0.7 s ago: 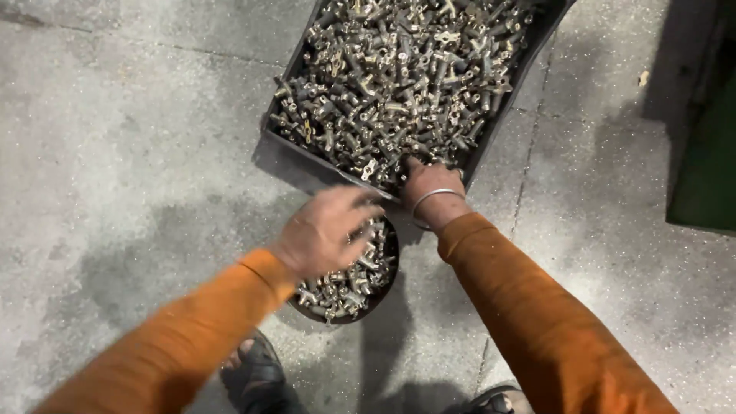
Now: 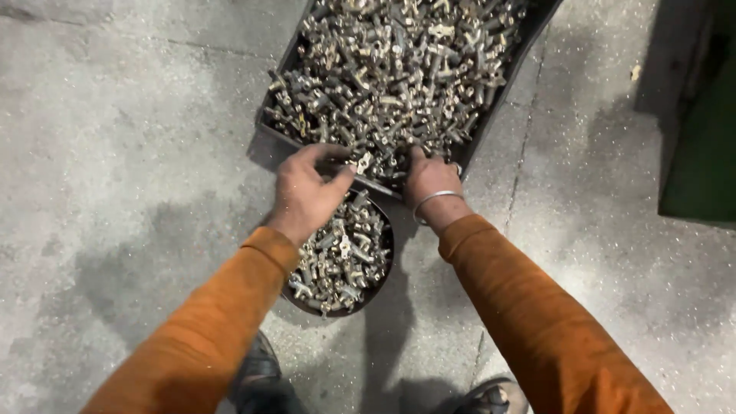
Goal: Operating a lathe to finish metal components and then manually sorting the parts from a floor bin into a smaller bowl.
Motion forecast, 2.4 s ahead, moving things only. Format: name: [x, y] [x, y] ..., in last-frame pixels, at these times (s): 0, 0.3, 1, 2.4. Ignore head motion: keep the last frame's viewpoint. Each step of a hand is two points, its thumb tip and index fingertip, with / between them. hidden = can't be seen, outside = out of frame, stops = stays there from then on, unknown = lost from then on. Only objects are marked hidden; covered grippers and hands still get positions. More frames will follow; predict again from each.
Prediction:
handful of small metal parts: hidden [409, 166] [377, 215] hidden
left hand: [351, 172]/[348, 158] [382, 179]/[376, 172] [367, 183]/[406, 174] [343, 224]/[323, 177]
right hand: [422, 174]/[421, 150] [425, 173]/[418, 150] [453, 173]/[449, 159] [413, 214]/[415, 200]

